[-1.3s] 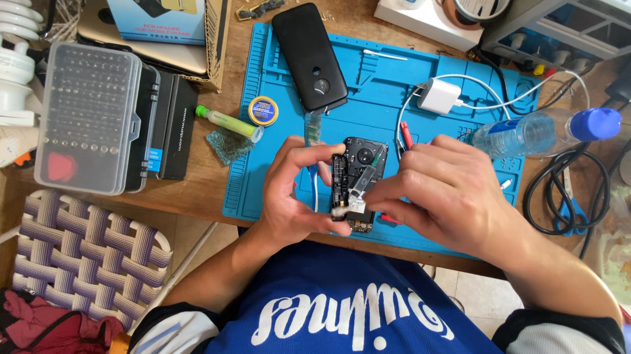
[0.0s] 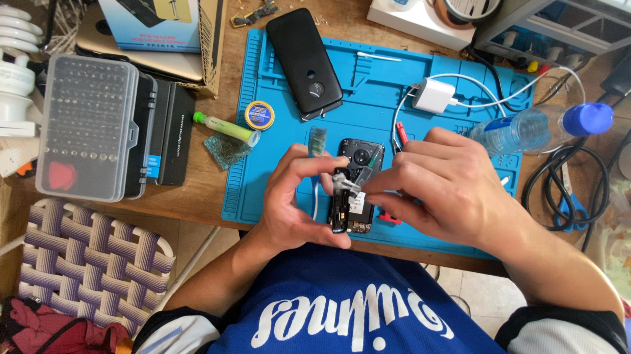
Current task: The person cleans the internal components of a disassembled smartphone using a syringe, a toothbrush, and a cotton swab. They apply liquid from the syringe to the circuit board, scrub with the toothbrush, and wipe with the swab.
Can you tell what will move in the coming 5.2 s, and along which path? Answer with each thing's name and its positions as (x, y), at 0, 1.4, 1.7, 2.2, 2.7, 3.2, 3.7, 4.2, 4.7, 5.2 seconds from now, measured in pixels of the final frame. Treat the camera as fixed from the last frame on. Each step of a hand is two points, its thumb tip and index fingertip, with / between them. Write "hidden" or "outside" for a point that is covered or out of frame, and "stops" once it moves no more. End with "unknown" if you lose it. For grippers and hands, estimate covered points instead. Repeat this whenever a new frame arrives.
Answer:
white cotton swab: (359, 190) (374, 166) (362, 190) (363, 190) (359, 208) (359, 204) (367, 177) (367, 175) (371, 168) (368, 178)
left hand: (346, 244)/(341, 159) (348, 237)/(339, 155) (344, 236)/(332, 154) (346, 234)/(334, 154) (345, 237)/(335, 155) (348, 234)/(332, 153) (348, 245)/(338, 160) (350, 244)/(338, 160) (361, 237)/(343, 163) (361, 238)/(345, 160)
right hand: (369, 197)/(374, 188) (389, 165)/(372, 156) (364, 187)/(369, 181) (366, 185)/(381, 188) (374, 215)/(370, 200) (375, 203)/(366, 193) (369, 176)/(378, 167) (375, 173)/(385, 174) (374, 166)/(387, 159) (377, 178)/(386, 176)

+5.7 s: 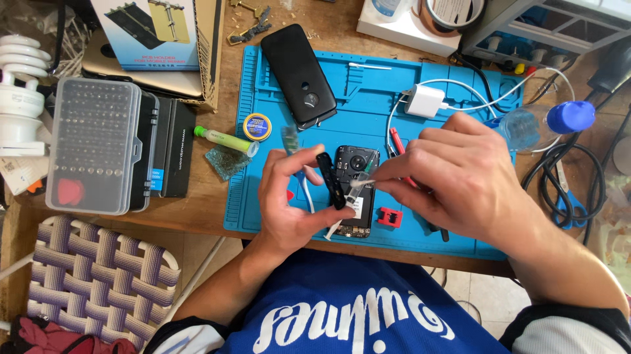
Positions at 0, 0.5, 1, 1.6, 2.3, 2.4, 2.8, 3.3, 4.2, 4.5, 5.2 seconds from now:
black phone speaker module: (331, 181) (334, 187) (331, 194) (348, 200) (349, 204) (349, 204) (354, 213) (356, 213) (357, 214) (356, 210) (358, 199)
white cotton swab: (371, 182) (356, 209) (362, 205) (369, 207) (366, 224) (363, 232) (366, 219) (376, 208) (374, 210) (373, 208) (390, 214)
blue and white toothbrush: (302, 179) (307, 180) (312, 198) (327, 192) (327, 195) stops
left hand: (352, 211)/(317, 149) (353, 222)/(324, 155) (337, 234)/(330, 160) (355, 244)/(343, 167) (353, 250)/(342, 170) (354, 251)/(343, 171) (354, 259)/(349, 178) (356, 260)/(352, 180) (360, 258)/(353, 178) (366, 253)/(353, 177) (373, 226)/(349, 170)
right hand: (381, 180)/(380, 176) (367, 210)/(359, 198) (365, 209)/(372, 201) (377, 199)/(379, 199) (372, 224)/(369, 217) (373, 230)/(369, 222) (372, 226)/(369, 215) (386, 210)/(382, 206) (386, 217)/(379, 206) (386, 208)/(378, 200) (387, 215)/(387, 204)

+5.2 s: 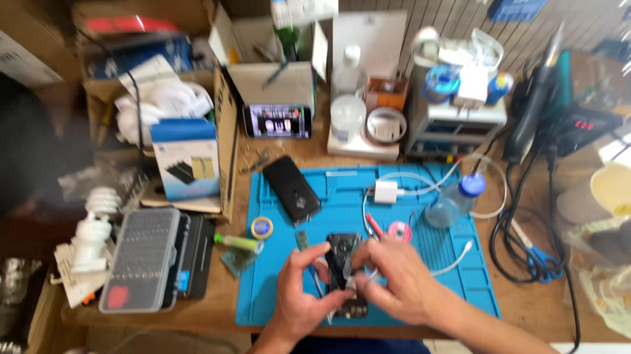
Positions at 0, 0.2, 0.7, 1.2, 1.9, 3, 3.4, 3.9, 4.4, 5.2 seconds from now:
black phone speaker module: (336, 269) (340, 273) (341, 267) (341, 282) (325, 263) (328, 263) (327, 264) (331, 275) (335, 278) (341, 271)
white cotton swab: (363, 277) (374, 288) (377, 281) (380, 277) (351, 252) (363, 247) (343, 266) (347, 285) (347, 272) (350, 262)
blue and white toothbrush: (314, 272) (319, 280) (319, 277) (320, 286) (307, 267) (308, 268) (307, 269) (310, 275) (313, 276) (320, 272)
left hand: (353, 291)/(325, 246) (354, 287)/(333, 251) (360, 286)/(337, 250) (356, 313)/(338, 253) (341, 290)/(318, 235) (343, 292)/(320, 236) (342, 295)/(321, 236) (342, 312)/(328, 246) (346, 314)/(333, 249) (354, 296)/(335, 246)
right hand: (360, 278)/(359, 270) (336, 299)/(350, 275) (345, 272)/(361, 275) (348, 284)/(356, 289) (352, 254)/(348, 274) (367, 243)/(369, 249) (344, 271)/(350, 265) (351, 290)/(355, 287) (353, 266)/(359, 272) (362, 259)/(360, 254)

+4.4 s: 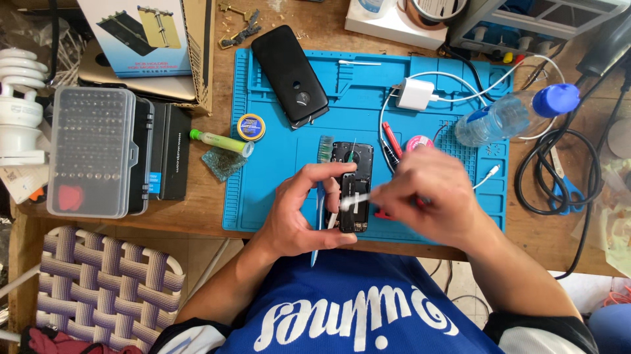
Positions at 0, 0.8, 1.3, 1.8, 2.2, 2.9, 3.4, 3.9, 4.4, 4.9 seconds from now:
black phone speaker module: (347, 203) (354, 194) (348, 184) (351, 186) (355, 196) (345, 199) (340, 194) (351, 204) (349, 202) (347, 199)
white cotton swab: (365, 198) (375, 188) (363, 194) (366, 191) (377, 169) (378, 182) (370, 217) (378, 176) (380, 179) (369, 189)
left hand: (357, 244)/(348, 167) (365, 222)/(352, 163) (357, 210)/(339, 157) (361, 212)/(344, 159) (364, 224)/(352, 165) (351, 232)/(347, 165) (346, 229)/(342, 160) (359, 238)/(353, 169) (360, 235)/(351, 168) (355, 233)/(347, 165)
right hand: (374, 192)/(380, 200) (392, 187)/(387, 178) (378, 188)/(374, 185) (371, 185)/(381, 182) (384, 168)/(393, 169) (383, 185)/(390, 184) (376, 221)/(379, 223) (382, 176)/(390, 176) (384, 198)/(390, 193) (379, 188)/(380, 189)

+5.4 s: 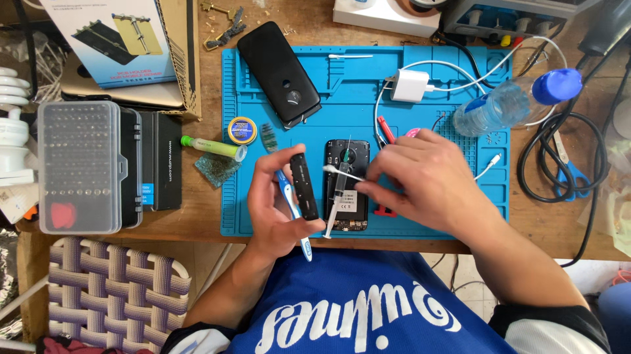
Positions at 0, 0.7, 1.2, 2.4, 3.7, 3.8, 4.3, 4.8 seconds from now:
black phone speaker module: (304, 187) (311, 202) (319, 221) (332, 201) (347, 204) (352, 195) (352, 197) (342, 208)
white cotton swab: (350, 176) (312, 196) hidden (322, 194) stops
blue and white toothbrush: (288, 193) (289, 200) (326, 178) (385, 216) (393, 177) (384, 176) (372, 197) (363, 203)
left hand: (320, 223)/(297, 150) (339, 236)/(291, 166) (339, 263)/(315, 179) (348, 251)/(333, 165) (363, 233)/(338, 166) (369, 219)/(345, 163) (371, 223)/(350, 162) (365, 243)/(342, 166)
right hand: (356, 187)/(379, 180) (301, 257)/(318, 236) (343, 207)/(343, 206) (398, 221)/(391, 211) (414, 183)/(393, 187) (376, 214)/(376, 189) (358, 206)/(363, 224) (363, 204)/(354, 222)

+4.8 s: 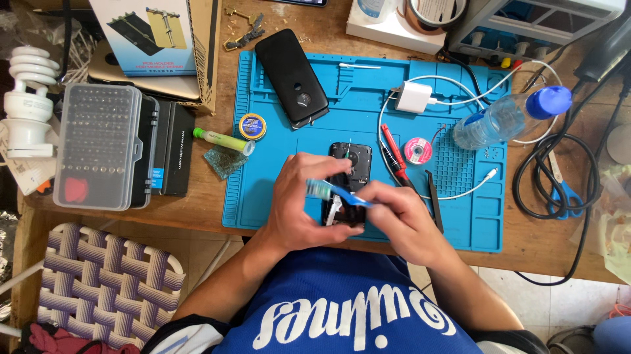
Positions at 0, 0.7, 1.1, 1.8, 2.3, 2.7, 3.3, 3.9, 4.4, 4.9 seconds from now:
black phone speaker module: (343, 200) (319, 189) (324, 193) (327, 197) (253, 167) (278, 170) (296, 184) (334, 186) (339, 190) (340, 192)
white cotton swab: (325, 182) (325, 182) (325, 182) (325, 182) (325, 182) (299, 177) (349, 153) (353, 190) (356, 195) (388, 185)
blue and white toothbrush: (363, 203) (379, 198) (378, 212) (391, 180) (337, 204) (348, 210) stops
left hand: (363, 235)/(346, 160) (325, 236)/(328, 150) (328, 243)/(332, 155) (330, 243)/(337, 157) (269, 211)/(250, 126) (293, 213)/(271, 130) (305, 229)/(295, 142) (343, 232)/(329, 148) (348, 236)/(338, 151) (352, 238)/(338, 151)
right hand: (364, 199)/(353, 217) (387, 202)/(381, 188) (384, 216)/(374, 205) (398, 186)/(394, 175) (339, 205)/(348, 198) (321, 183)/(336, 174) (370, 154)/(369, 150) (367, 186)/(369, 183) (372, 199)/(372, 197) (381, 184)/(387, 188)

